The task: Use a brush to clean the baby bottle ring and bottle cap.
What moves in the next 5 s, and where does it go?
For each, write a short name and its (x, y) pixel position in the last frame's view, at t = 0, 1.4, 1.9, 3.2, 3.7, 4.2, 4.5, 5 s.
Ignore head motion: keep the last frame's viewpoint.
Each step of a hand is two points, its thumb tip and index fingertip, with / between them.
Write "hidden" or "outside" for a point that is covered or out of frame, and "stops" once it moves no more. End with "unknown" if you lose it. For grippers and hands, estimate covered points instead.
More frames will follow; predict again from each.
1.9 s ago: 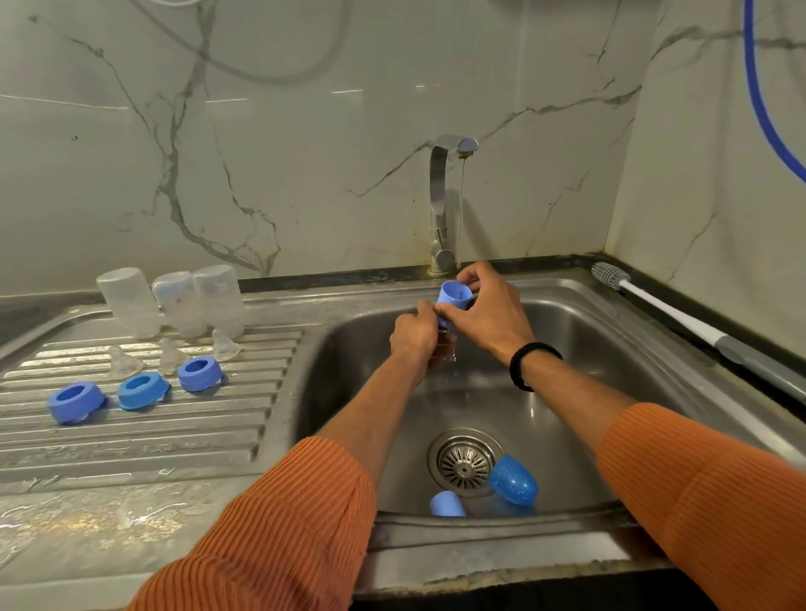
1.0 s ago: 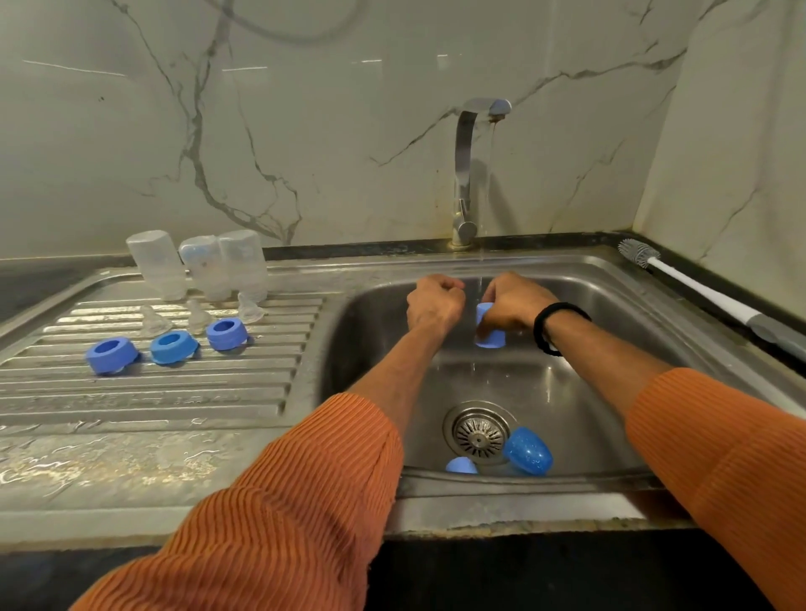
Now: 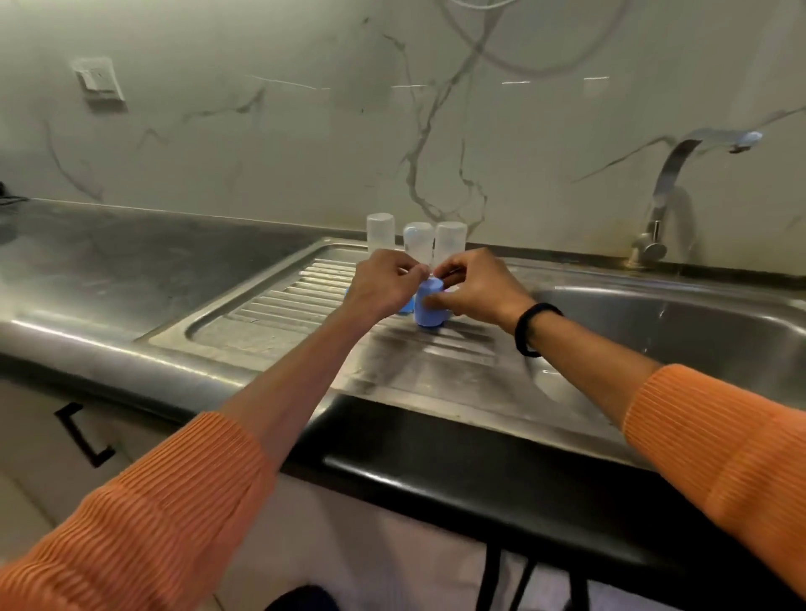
translucent blue dome cap: hidden (658, 349) (667, 310) (678, 305) (674, 289) (638, 277) (601, 302) (605, 300)
left hand: (423, 267)/(425, 278) (645, 346)/(630, 337) (639, 308)/(646, 312) (685, 309)/(674, 294) (688, 298)/(650, 271) (649, 265)/(615, 274) (601, 287)/(577, 305) (602, 282)/(587, 299)
right hand: (424, 305)/(435, 288) (647, 355)/(658, 331) (657, 301)/(674, 315) (670, 283)/(676, 291) outside (805, 306)/(783, 296) (745, 291)/(723, 281) (737, 326)/(720, 310)

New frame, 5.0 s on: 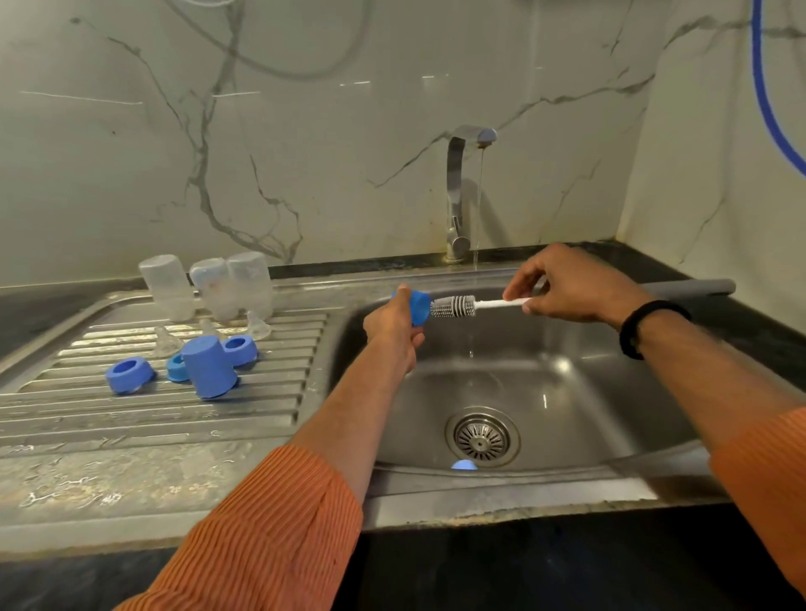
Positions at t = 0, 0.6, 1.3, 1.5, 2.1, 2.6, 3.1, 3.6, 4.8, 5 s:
translucent blue dome cap: (416, 307) (444, 312) (444, 305) (439, 307) (433, 307) (422, 294) (446, 293) (434, 294) (432, 289) (441, 295)
grey and white bottle brush: (583, 297) (594, 321) (590, 320) (583, 321) (587, 284) (602, 285) (572, 312) (548, 318) (536, 339) (542, 339)
left hand: (411, 288)/(407, 307) (446, 297)/(436, 310) (447, 294)/(438, 304) (438, 296)/(436, 306) (432, 294)/(427, 307) (424, 285)/(412, 298) (453, 297)/(430, 283) (442, 285)/(429, 297) (440, 284)/(430, 295) (452, 298)/(435, 294)
right hand: (521, 310)/(505, 299) (510, 316)/(499, 314) (506, 309)/(494, 307) (499, 309)/(486, 302) (510, 290)/(495, 282) (527, 281)/(512, 272) (505, 289)/(496, 280) (491, 295)/(481, 286) (491, 307)/(482, 303) (498, 314)/(489, 308)

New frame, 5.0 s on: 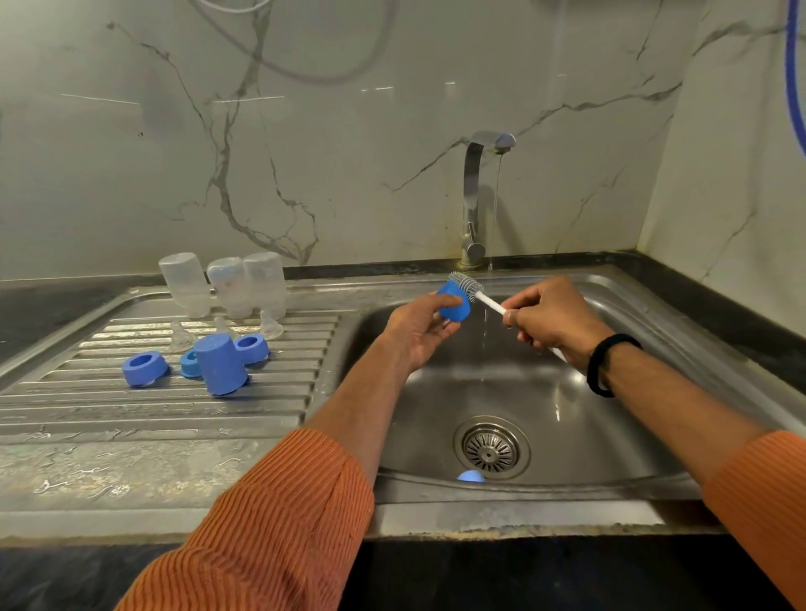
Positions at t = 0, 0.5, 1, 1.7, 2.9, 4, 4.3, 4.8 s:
translucent blue dome cap: (453, 301) (448, 297) (442, 286) (440, 294) (465, 308) (482, 280) (490, 297) (493, 294)
grey and white bottle brush: (555, 350) (580, 347) (590, 334) (580, 336) (767, 340) (734, 332) stops
left hand: (464, 304)/(448, 300) (451, 289)/(439, 287) (447, 287)/(428, 280) (446, 297)/(435, 308) (483, 318)/(457, 293) (454, 331)/(444, 301) (479, 302)/(466, 279) (474, 306)/(472, 284)
right hand: (511, 323)/(502, 316) (511, 324)/(502, 320) (512, 319)/(503, 313) (515, 309)/(508, 301) (676, 307)/(676, 291) (468, 292)/(496, 271) (498, 282)/(486, 297) (499, 281)/(485, 299)

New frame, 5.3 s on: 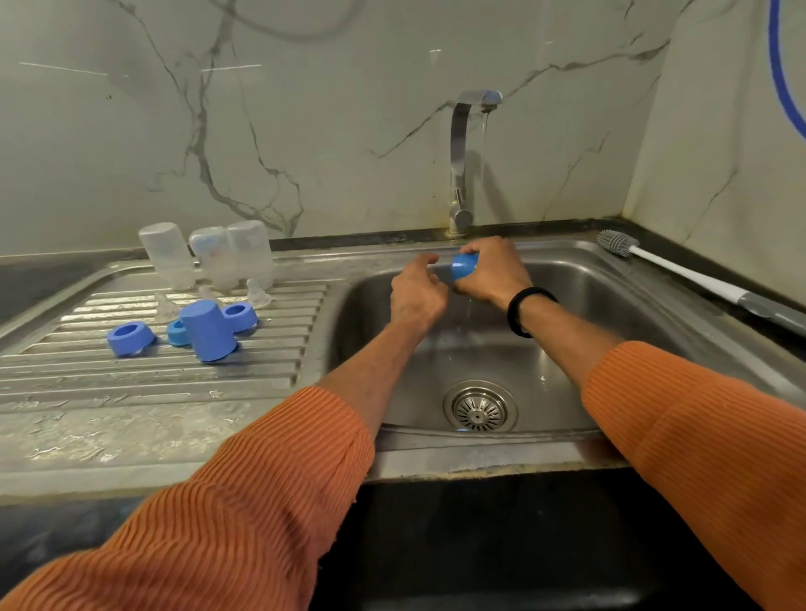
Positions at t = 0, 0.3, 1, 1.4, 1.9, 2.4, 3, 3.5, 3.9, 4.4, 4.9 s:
translucent blue dome cap: (465, 266) (434, 284) (144, 326) (130, 358) stops
small light blue bottle cap: hidden hidden hidden hidden hidden hidden (444, 446) (465, 372) (457, 273) (473, 259) (450, 262)
left hand: (432, 280)/(432, 257) (435, 281)/(431, 271) (138, 324)/(122, 302) (109, 341)/(101, 326) (230, 263)/(236, 246) (437, 364)/(444, 365) (424, 381)/(428, 387) (429, 361)/(430, 360) (455, 337)/(444, 322) (455, 306)/(444, 274) (455, 267)/(441, 246)
right hand: (453, 290)/(459, 262) (426, 322)/(433, 281) (130, 363)/(138, 310) (114, 372)/(121, 330) (298, 295)/(292, 279) (488, 411)/(477, 394) (450, 457)/(441, 448) (464, 373)/(459, 362) (455, 280)/(473, 274) (464, 275)/(479, 252) (451, 262)/(447, 271)

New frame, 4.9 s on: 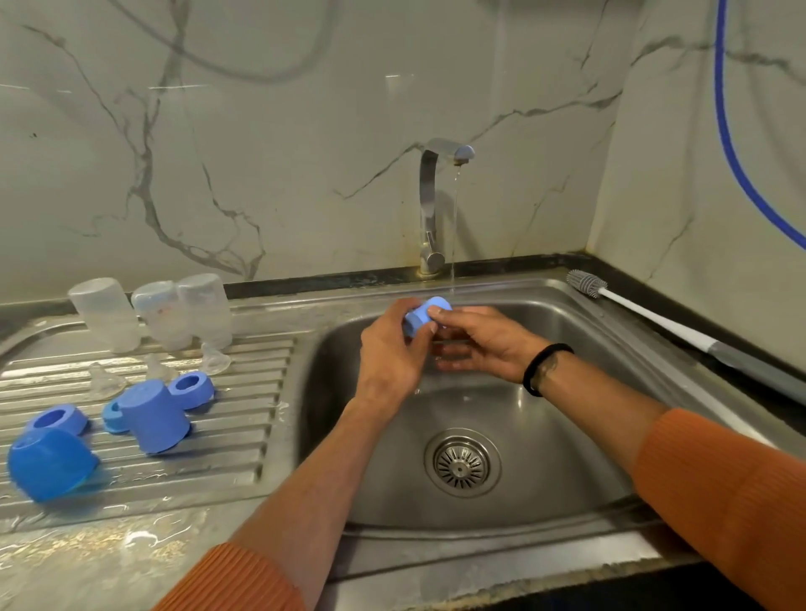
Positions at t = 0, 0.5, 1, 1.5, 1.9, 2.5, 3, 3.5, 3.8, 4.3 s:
small light blue bottle cap: (427, 315) (424, 349) (389, 327) (418, 337) (401, 324) (389, 316) (395, 323) (400, 323) (407, 329) (380, 312)
grey and white bottle brush: (699, 340) (707, 346) (599, 343) (585, 362) (588, 361) (576, 335) (572, 348) (564, 363) (560, 362) (560, 370)
left hand: (433, 322)/(417, 297) (430, 338)/(421, 319) (377, 317)/(385, 326) (413, 324)/(410, 334) (394, 319)/(395, 326) (381, 311)/(381, 320) (387, 315)/(384, 324) (391, 313)/(386, 321) (398, 318)/(395, 326) (375, 311)/(367, 309)
right hand: (428, 316)/(424, 321) (612, 305)/(628, 293) (496, 319)/(481, 319) (460, 340)/(450, 344) (466, 330)/(456, 328) (462, 315)/(458, 320) (459, 326)/(456, 325) (455, 331)/(450, 329) (450, 341)/(441, 331) (467, 330)/(461, 325)

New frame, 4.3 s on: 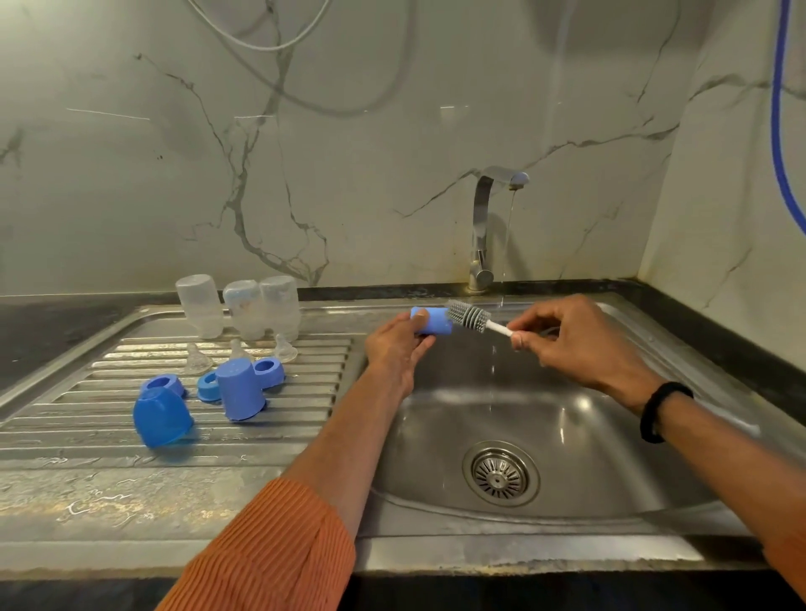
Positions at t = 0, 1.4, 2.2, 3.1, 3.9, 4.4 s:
small light blue bottle cap: (431, 320) (442, 313) (460, 316) (469, 312) (438, 309) (465, 315)
grey and white bottle brush: (602, 372) (565, 399) (574, 396) (588, 378) (590, 362) (591, 369)
left hand: (427, 318)/(419, 317) (440, 321)/(442, 324) (460, 319)/(453, 315) (458, 307)/(464, 313) (428, 307)/(428, 312) (455, 317)/(452, 327)
right hand: (514, 340)/(508, 334) (480, 348)/(477, 345) (511, 326)/(509, 326) (517, 338)/(513, 335) (508, 346)/(500, 342) (518, 318)/(511, 314)

